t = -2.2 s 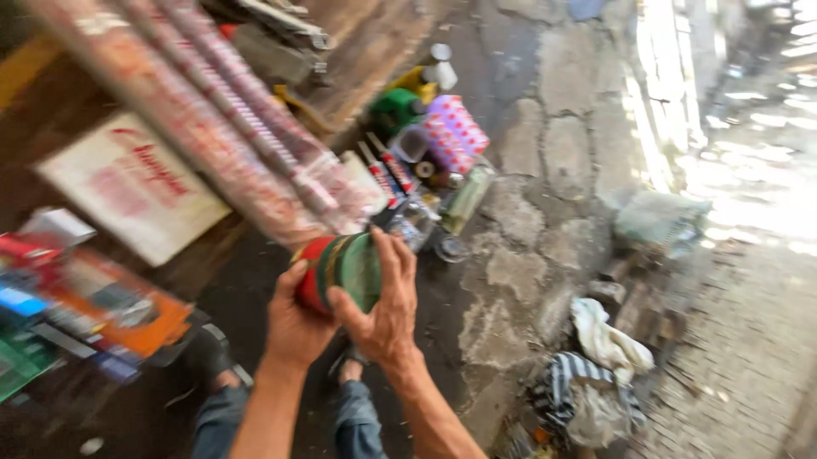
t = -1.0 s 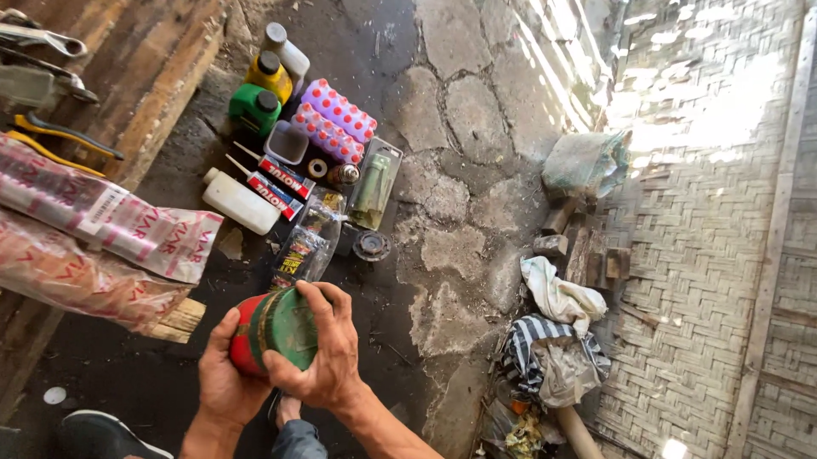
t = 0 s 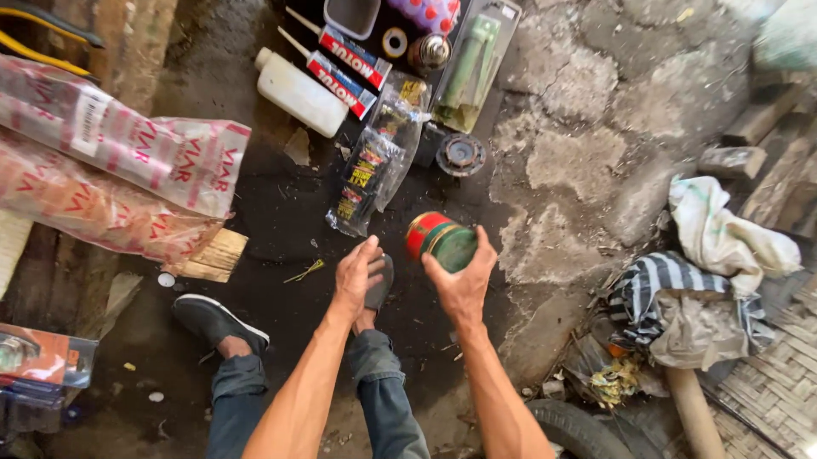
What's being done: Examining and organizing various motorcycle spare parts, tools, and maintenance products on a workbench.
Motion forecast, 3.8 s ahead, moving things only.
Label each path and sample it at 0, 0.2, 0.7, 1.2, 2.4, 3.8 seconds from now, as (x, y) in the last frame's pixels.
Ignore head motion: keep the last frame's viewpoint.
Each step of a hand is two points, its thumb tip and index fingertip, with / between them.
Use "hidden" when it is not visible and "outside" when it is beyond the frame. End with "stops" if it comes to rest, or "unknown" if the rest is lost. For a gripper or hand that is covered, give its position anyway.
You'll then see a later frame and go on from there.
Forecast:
red can with green lid: (440, 242) (439, 226) (436, 203) (440, 192) (431, 189) (439, 205)
left hand: (370, 241)/(373, 241) (365, 236)/(367, 237) (368, 216)/(370, 215) (362, 211)/(366, 209) (216, 309)/(227, 298) outside
right hand: (426, 257)/(482, 227) (427, 235)/(478, 209) (416, 203)/(459, 177) (413, 196)/(452, 168) (344, 230)/(376, 199) outside

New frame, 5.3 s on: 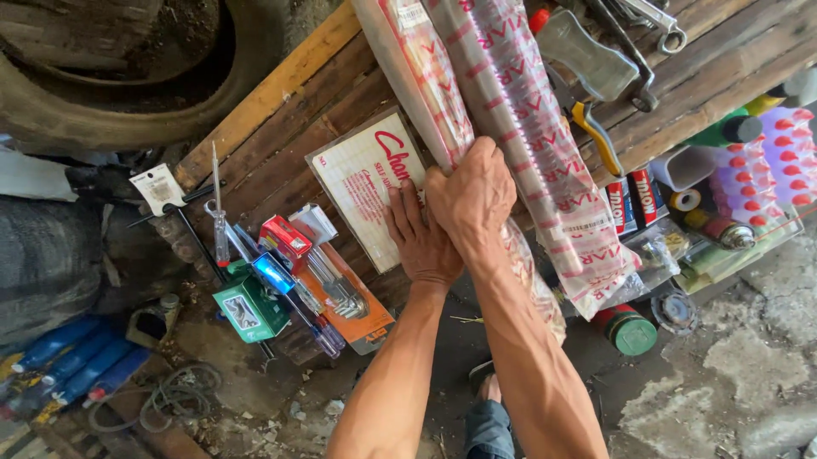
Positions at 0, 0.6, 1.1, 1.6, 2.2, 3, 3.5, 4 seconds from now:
long orange-tan part in VIAR plastic wrap: (440, 121) (495, 172) (607, 259) (623, 284) (543, 257) (501, 319) (519, 342) (529, 343)
left hand: (462, 218)/(424, 186) (458, 213)/(431, 185) (458, 218)/(434, 192) (457, 220)/(433, 196) (463, 226)/(438, 202) (476, 234)/(449, 208) (487, 245)/(463, 220) (491, 243)/(467, 218)
right hand: (441, 167)/(475, 154) (495, 260)/(521, 254) (567, 347)/(585, 336) (572, 351)/(586, 345) (524, 307)/(538, 309) (497, 267)/(513, 260) (482, 261)/(495, 251) (473, 259)/(482, 245)

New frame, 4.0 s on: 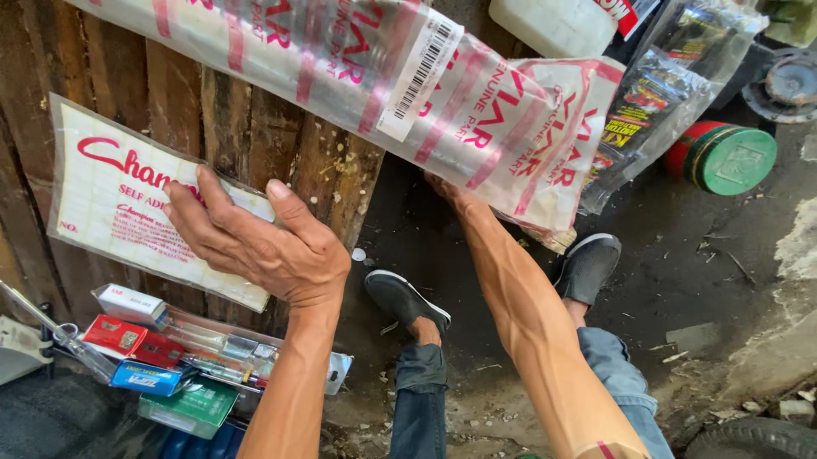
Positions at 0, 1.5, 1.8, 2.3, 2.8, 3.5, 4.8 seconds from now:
long orange-tan part in VIAR plastic wrap: (549, 236) (421, 233) stops
long silver part in VIAR plastic wrap: (345, 57) (345, 57) (345, 57) outside outside outside (247, 2)
left hand: (278, 185)/(200, 172) (248, 212)/(160, 205) (249, 203)/(161, 195) (240, 197)/(159, 190) (250, 195)/(168, 183) (243, 197)/(156, 188) (248, 194)/(154, 187)
right hand: (419, 169)/(420, 146) (284, 300)/(261, 263) (130, 148)/outside (95, 75)/outside (94, 64)/outside (97, 62)/outside (109, 147)/(137, 88)

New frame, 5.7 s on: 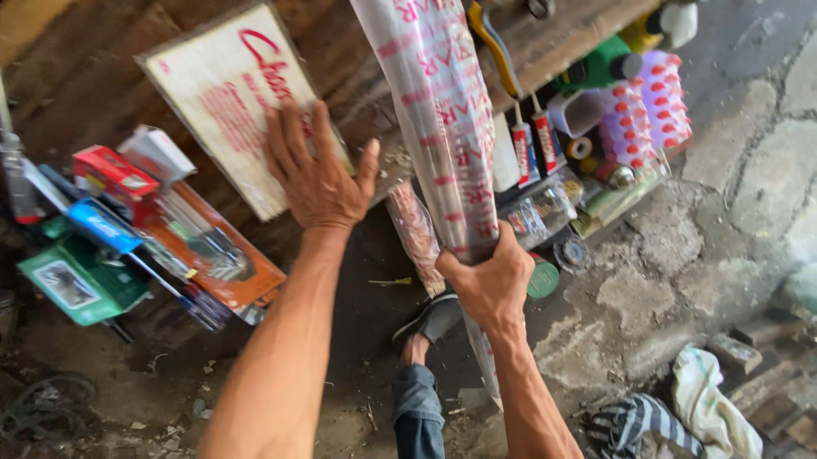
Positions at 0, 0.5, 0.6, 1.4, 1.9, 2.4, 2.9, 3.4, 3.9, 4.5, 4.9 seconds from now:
long silver part in VIAR plastic wrap: (447, 147) (558, 224) (565, 226) (488, 198) (447, 150) (423, 135) (415, 137) (413, 142) (417, 153) (421, 187) (437, 194)
left hand: (374, 141)/(316, 102) (353, 142)/(309, 103) (345, 147)/(306, 98) (434, 163)/(437, 114) (438, 152)/(471, 103) (416, 149)/(456, 108) (428, 146)/(467, 106) (426, 146)/(463, 107) (436, 150)/(455, 112) (417, 155)/(445, 118) (419, 154)/(440, 114)
right hand: (446, 249)/(478, 231) (516, 316)/(540, 307) (522, 319)/(545, 313) (477, 257)/(500, 245) (432, 197)/(457, 186) (408, 161)/(434, 150) (404, 161)/(428, 150) (410, 172)/(427, 158) (426, 175)/(430, 164) (424, 218)/(433, 195) (464, 189)/(475, 172)

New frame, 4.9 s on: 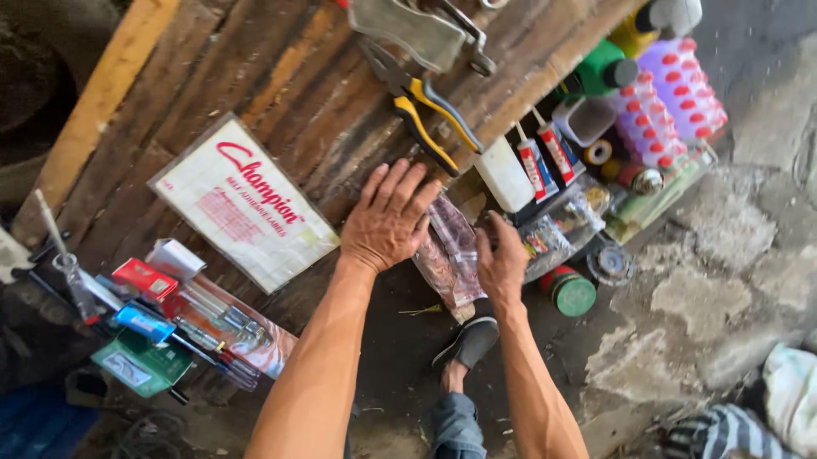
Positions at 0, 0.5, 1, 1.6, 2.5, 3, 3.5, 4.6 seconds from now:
small clear bottle with red cap: (406, 28) (406, 28) (389, 7) (397, 21) (581, 208) (533, 210) (503, 208) (471, 194)
right hand: (481, 232)/(490, 213) (462, 130)/(479, 93) (410, 54)/outside (410, 63)/(424, 10) (554, 221)/(589, 219) (518, 222)/(542, 221) (490, 203)/(513, 203) (466, 194)/(485, 180)

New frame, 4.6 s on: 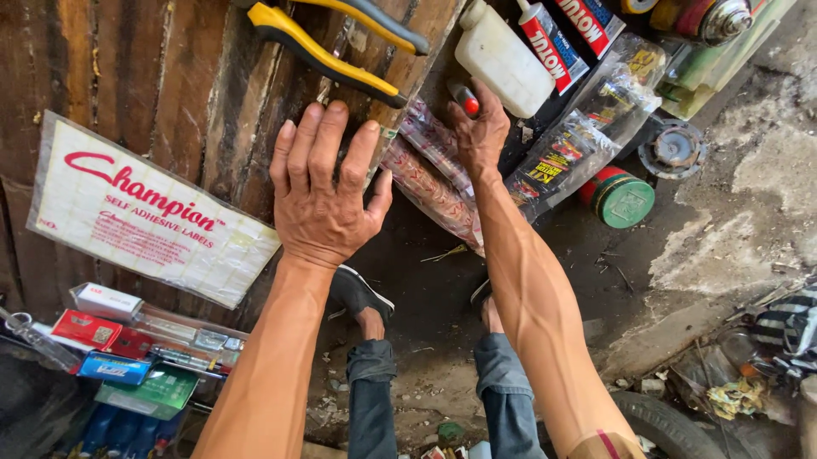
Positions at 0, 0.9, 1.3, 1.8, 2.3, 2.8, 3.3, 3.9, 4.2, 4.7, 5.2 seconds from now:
pliers with yellow and black handles: (306, 23) (306, 23) (306, 23) outside outside (347, 31) (475, 147) (555, 211) (577, 228) (551, 223) (551, 204)
left hand: (379, 169)/(371, 125) (371, 181)/(350, 134) (374, 185)/(347, 128) (373, 182)/(346, 126) (370, 181)/(339, 122) (368, 177)/(339, 120) (360, 176)/(356, 134) (352, 174)/(362, 130) (353, 169)/(368, 131) (315, 148)/(303, 131) (435, 188)/(459, 165)
right hand: (452, 106)/(475, 79) (469, 126)/(519, 78) (307, 89)/outside (263, 72)/outside (252, 45)/outside (310, 85)/(344, 27) (449, 184)/(504, 172) (550, 224)/(574, 228) (572, 235)/(591, 243) (549, 227)/(565, 236) (546, 209)/(564, 217)

